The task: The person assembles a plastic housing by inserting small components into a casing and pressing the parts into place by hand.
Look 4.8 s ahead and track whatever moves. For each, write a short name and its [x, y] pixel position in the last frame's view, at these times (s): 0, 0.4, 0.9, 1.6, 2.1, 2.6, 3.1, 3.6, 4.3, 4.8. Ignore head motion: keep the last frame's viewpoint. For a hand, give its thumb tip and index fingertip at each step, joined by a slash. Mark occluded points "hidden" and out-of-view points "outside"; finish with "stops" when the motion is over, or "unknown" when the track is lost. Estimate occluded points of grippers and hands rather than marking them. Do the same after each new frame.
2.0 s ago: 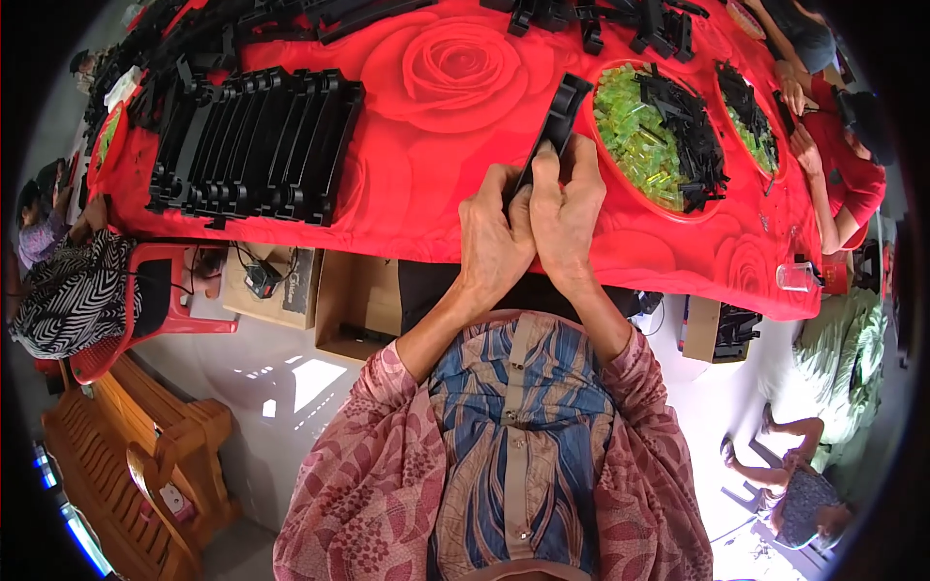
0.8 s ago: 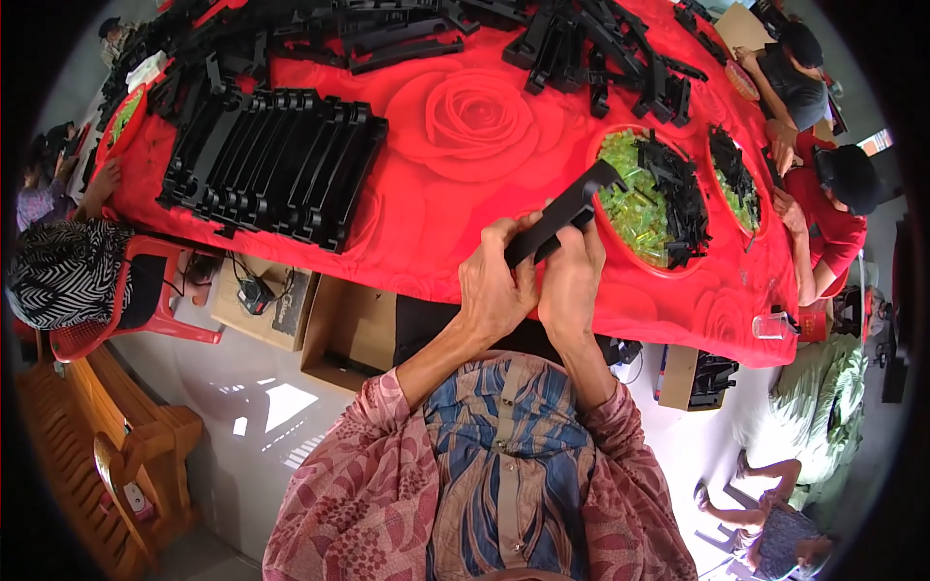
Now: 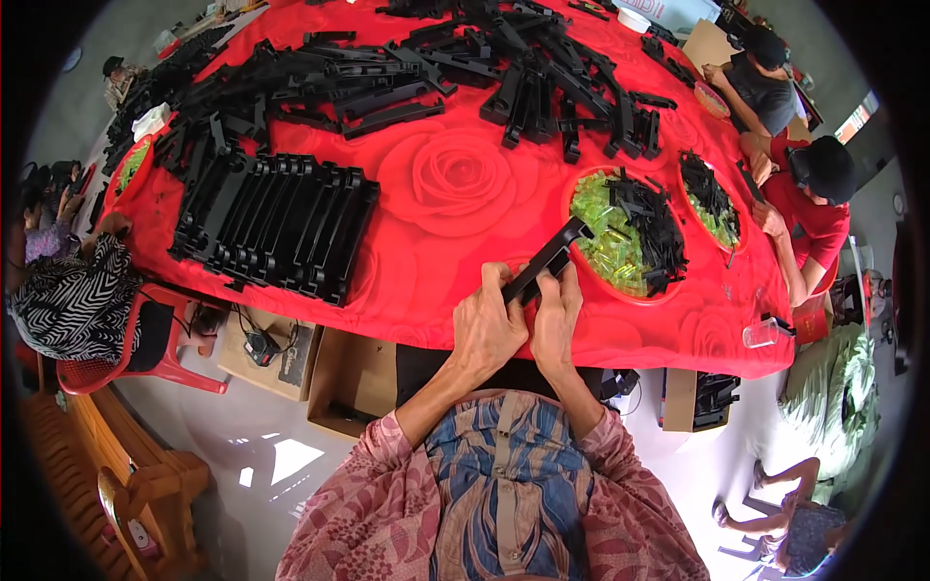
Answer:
long black plastic housing: [541, 266] [535, 264] [536, 291] [527, 278] [517, 294] [509, 306] [503, 316] [496, 319] [493, 332] [495, 329]
left hand: [513, 295]/[502, 271] [510, 296]/[498, 273] [508, 305]/[503, 272] [467, 264]/[471, 226] [493, 266]/[510, 238] [495, 279]/[510, 253] [497, 286]/[510, 263] [491, 295]/[505, 263] [486, 309]/[499, 277] [476, 307]/[510, 297]
right hand: [545, 270]/[539, 263] [530, 275]/[537, 260] [541, 301]/[568, 243] [540, 299]/[536, 293] [525, 305]/[516, 306] [518, 302]/[505, 317] [513, 307]/[493, 316] [505, 312]/[484, 331] [500, 325]/[479, 339] [498, 342]/[486, 337]

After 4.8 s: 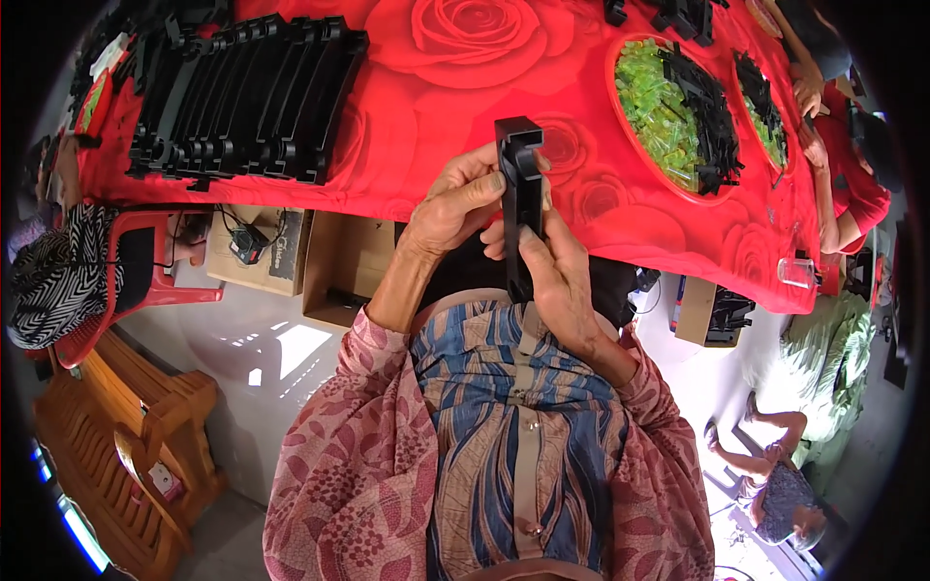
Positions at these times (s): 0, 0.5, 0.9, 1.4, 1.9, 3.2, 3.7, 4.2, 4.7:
long black plastic housing: [520, 209] [537, 198] [555, 189] [574, 201] [574, 209] [568, 216] [559, 208] [550, 249] [541, 255]
left hand: [498, 178]/[541, 168] [551, 220]/[553, 190] [546, 222]/[540, 183] [544, 229]/[542, 204] [545, 237]/[539, 209] [542, 236]/[536, 212] [542, 223]/[538, 211] [525, 262]/[528, 244] [519, 269]/[526, 249]
right hand: [523, 226]/[506, 218] [534, 228]/[539, 216] [545, 254]/[550, 230] [589, 251]/[593, 235] [577, 230]/[578, 224] [568, 247]/[566, 234] [561, 249]/[561, 225] [567, 269]/[576, 238] [550, 274]/[566, 247]

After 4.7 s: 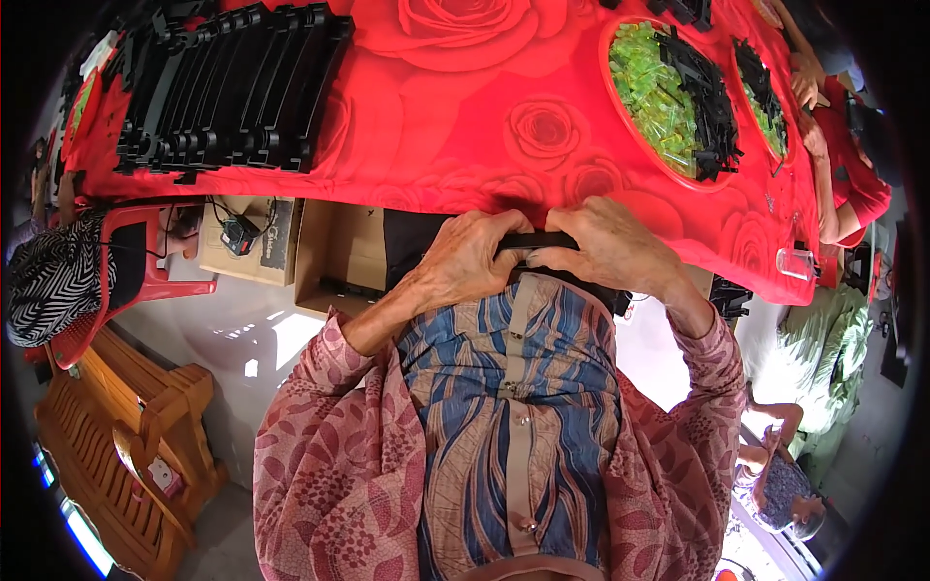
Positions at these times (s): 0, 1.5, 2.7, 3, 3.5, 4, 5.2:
long black plastic housing: [533, 241] [532, 250] [522, 220] [518, 228] [517, 229] [516, 237] [511, 174]
left hand: [511, 255]/[518, 236] [508, 259]/[519, 244] [502, 236]/[504, 212] [500, 244]/[502, 226] [507, 245]/[508, 233] [493, 253]/[500, 236] [486, 160]/[530, 159]
right hand: [542, 261]/[559, 234] [547, 261]/[550, 248] [547, 231]/[552, 208] [545, 235]/[549, 223] [542, 237]/[548, 224] [531, 243]/[540, 228] [581, 113]/[565, 97]

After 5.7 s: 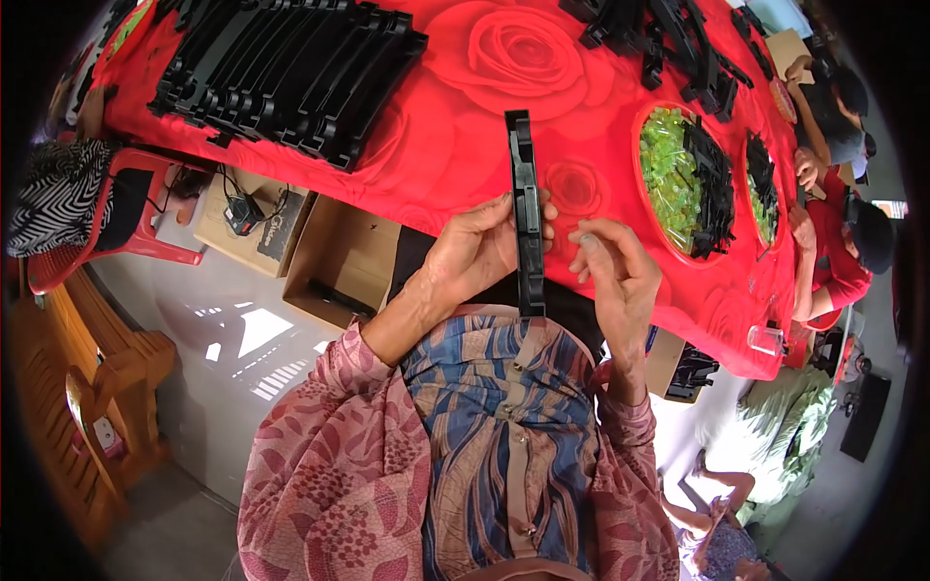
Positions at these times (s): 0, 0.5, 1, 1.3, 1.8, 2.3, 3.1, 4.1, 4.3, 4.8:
long black plastic housing: [526, 212] [528, 212] [523, 213] [512, 199] [536, 251] [590, 214] [577, 201] [573, 209] [569, 235] [534, 278]
left hand: [503, 190]/[548, 192] [502, 190]/[542, 193] [491, 188]/[532, 188] [505, 219]/[512, 177] [526, 264]/[531, 235] [536, 250]/[543, 217] [555, 249]/[536, 224] [537, 222]/[532, 229] [531, 243]/[527, 250] [505, 283]/[503, 276]
right hand: [582, 241]/[582, 228] [571, 247]/[571, 235] [566, 253]/[567, 244] [546, 292]/[543, 261] [577, 231]/[547, 213] [599, 211]/[596, 190] [591, 204]/[576, 178] [598, 201]/[631, 170] [614, 208]/[640, 173] [557, 282]/[559, 275]

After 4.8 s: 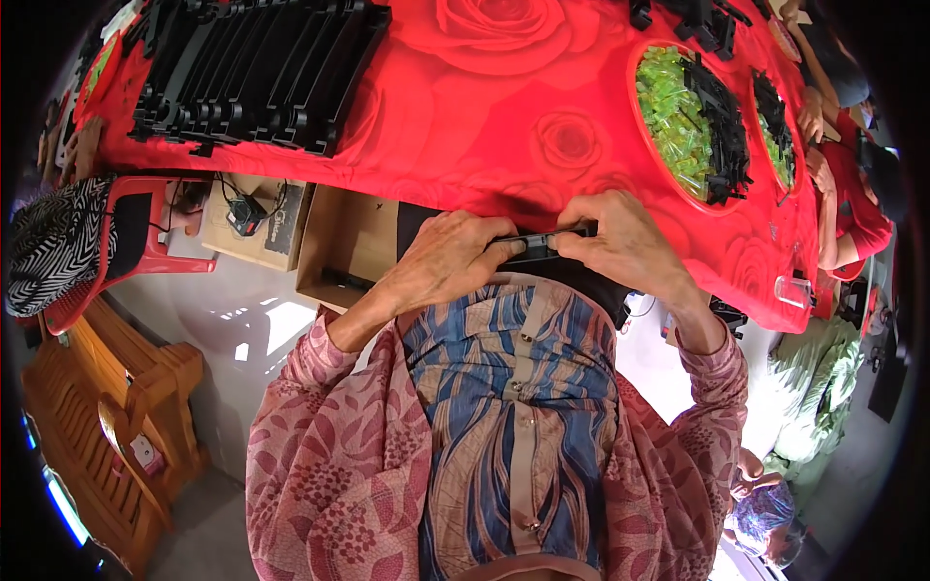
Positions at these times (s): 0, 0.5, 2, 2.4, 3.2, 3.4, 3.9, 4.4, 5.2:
long black plastic housing: [538, 241] [528, 238] [528, 247] [529, 251] [541, 239] [548, 226] [538, 141] [550, 136] [501, 203]
left hand: [507, 249]/[506, 242] [516, 244]/[503, 242] [511, 256]/[509, 249] [511, 261]/[505, 255] [518, 245]/[518, 235] [525, 230]/[524, 224] [528, 170]/[528, 170] [533, 173]/[527, 164] [483, 81]/[511, 72]
right hand: [562, 243]/[565, 235] [555, 235]/[562, 224] [548, 260]/[548, 244] [547, 261]/[554, 254] [566, 242]/[573, 227] [575, 218]/[577, 193] [536, 167]/[546, 129] [545, 156]/[550, 126] [501, 192]/[497, 176]

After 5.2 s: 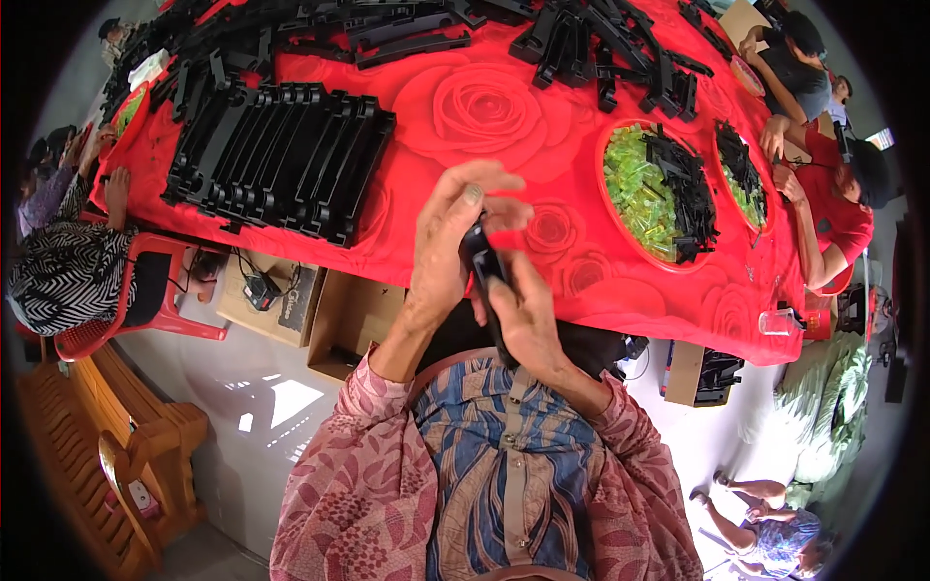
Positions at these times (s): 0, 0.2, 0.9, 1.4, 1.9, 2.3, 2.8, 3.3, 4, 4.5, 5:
long black plastic housing: [491, 288] [490, 301] [500, 312] [481, 291] [465, 284] [464, 286] [469, 286] [464, 283] [500, 294] [517, 307] [532, 314]
left hand: [471, 191]/[493, 178] [466, 194]/[498, 210] [513, 228]/[527, 237] [458, 189]/[485, 213] [423, 193]/[457, 212] [425, 195]/[460, 214] [435, 202]/[459, 224] [428, 207]/[443, 224] [480, 206]/[508, 221] [506, 216]/[532, 235] [541, 217]/[555, 243]
right hand: [491, 278]/[487, 265] [482, 297]/[482, 286] [501, 308]/[488, 319] [477, 291]/[473, 284] [471, 300]/[478, 299] [473, 308]/[486, 305] [479, 306]/[476, 302] [474, 306]/[478, 285] [500, 293]/[489, 293] [506, 308]/[494, 309] [521, 310]/[503, 324]

